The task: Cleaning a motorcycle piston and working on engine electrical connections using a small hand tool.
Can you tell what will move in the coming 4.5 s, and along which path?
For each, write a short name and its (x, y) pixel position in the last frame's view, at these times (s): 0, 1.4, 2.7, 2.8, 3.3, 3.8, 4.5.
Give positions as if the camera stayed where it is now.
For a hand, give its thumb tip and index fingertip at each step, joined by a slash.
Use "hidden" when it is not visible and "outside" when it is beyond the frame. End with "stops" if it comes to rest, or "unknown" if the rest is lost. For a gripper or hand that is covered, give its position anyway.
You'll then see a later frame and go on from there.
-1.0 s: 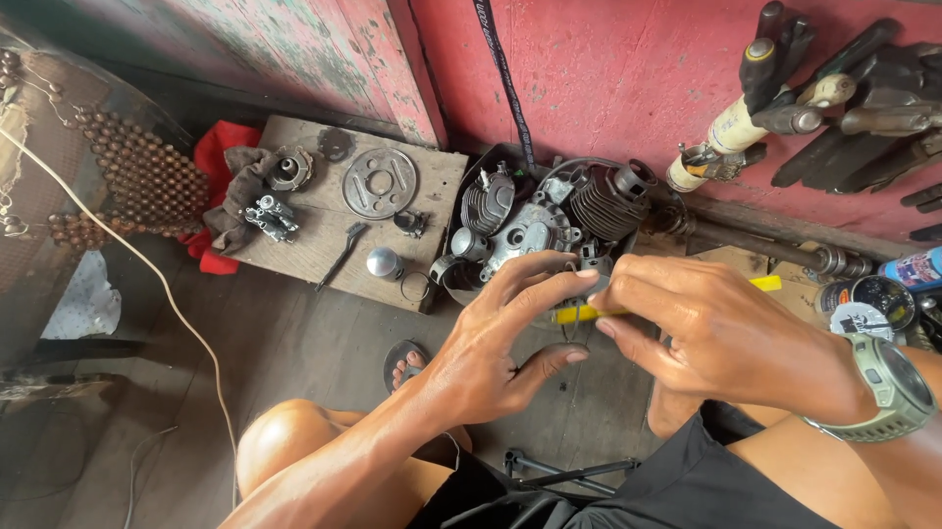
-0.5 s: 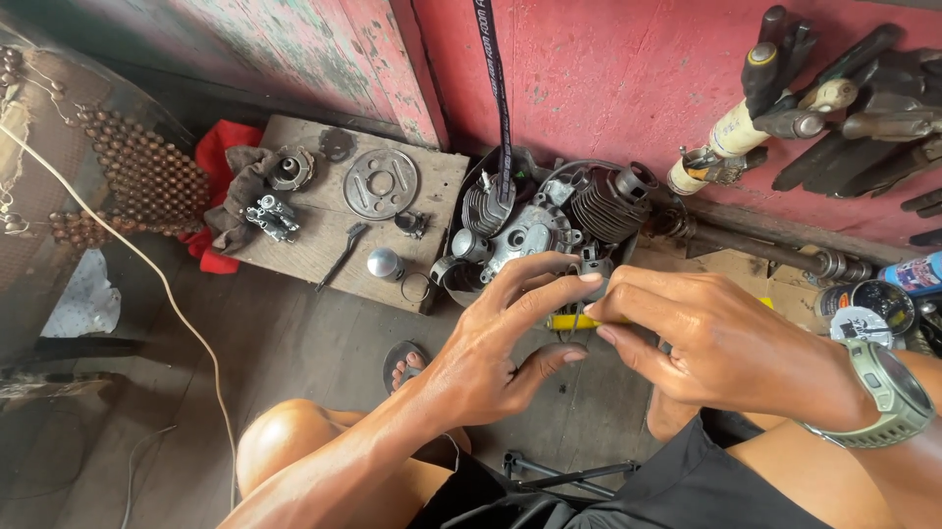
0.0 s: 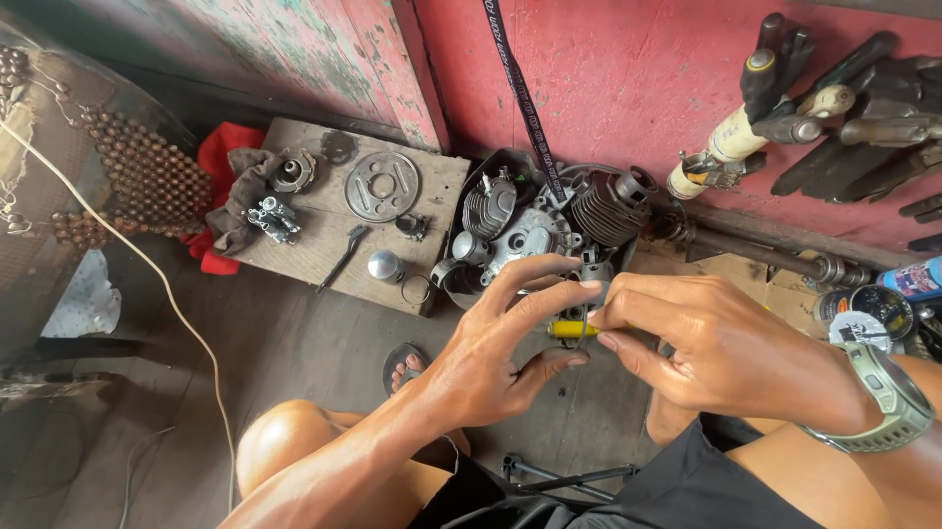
small yellow hand tool: (645, 323) (645, 308) (657, 310) (656, 315) (656, 311) (658, 313) (661, 304)
left hand: (582, 351)/(589, 288) (583, 352)/(566, 253) (586, 362)/(582, 277) (585, 362)/(583, 279) (582, 353)/(580, 279) (584, 358)/(583, 280) (582, 353)/(587, 283)
right hand: (602, 339)/(611, 334) (601, 326)/(610, 318) (606, 332)/(616, 328) (607, 328)/(616, 326) (607, 328)/(611, 317) (602, 325)/(619, 324) (603, 324)/(626, 322)

